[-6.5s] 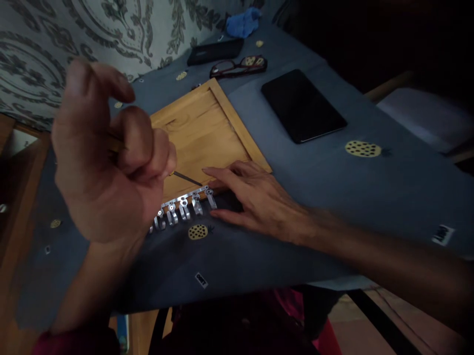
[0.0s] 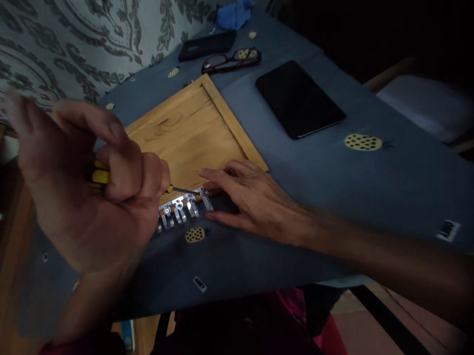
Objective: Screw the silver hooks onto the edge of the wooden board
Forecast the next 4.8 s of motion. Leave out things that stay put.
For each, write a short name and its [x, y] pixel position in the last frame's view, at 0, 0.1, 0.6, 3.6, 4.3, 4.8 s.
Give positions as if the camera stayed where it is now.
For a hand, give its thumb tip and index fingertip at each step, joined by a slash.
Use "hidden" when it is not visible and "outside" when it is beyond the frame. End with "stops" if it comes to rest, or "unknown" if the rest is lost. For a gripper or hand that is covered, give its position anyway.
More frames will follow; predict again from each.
yellow and black screwdriver: [141, 183] [144, 183] [154, 183] hidden hidden [162, 182]
left hand: outside/[98, 137] [17, 108]/[118, 144] [67, 126]/[129, 147] unknown

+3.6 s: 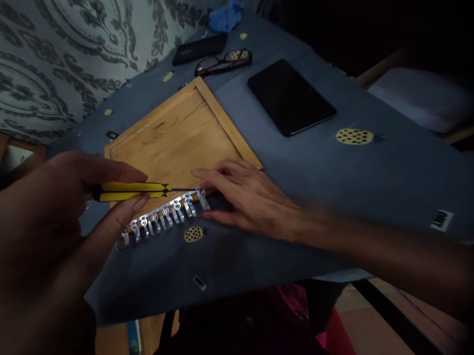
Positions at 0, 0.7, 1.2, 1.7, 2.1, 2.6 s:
yellow and black screwdriver: hidden hidden [152, 183] [158, 168] [157, 166] [145, 181]

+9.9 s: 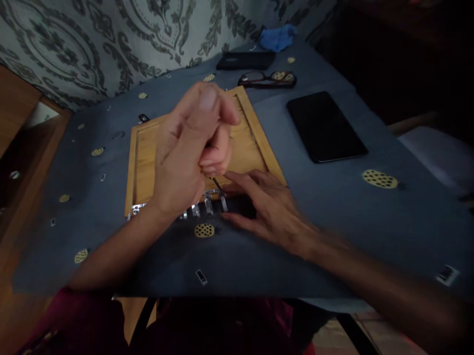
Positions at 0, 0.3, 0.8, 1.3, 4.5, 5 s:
yellow and black screwdriver: [206, 164] [199, 185] [183, 166] [197, 165] hidden hidden
left hand: [223, 79]/[236, 133] [244, 89]/[231, 163] [165, 55]/[196, 136] [149, 53]/[206, 135] unknown

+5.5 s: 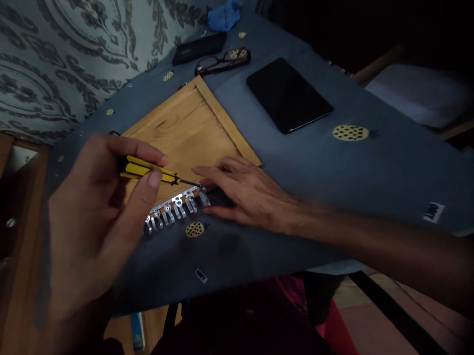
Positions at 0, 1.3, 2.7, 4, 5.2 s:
right hand: [208, 206]/[192, 172] [205, 209]/[190, 173] [200, 207]/[190, 173] [255, 293]/[246, 253] unknown

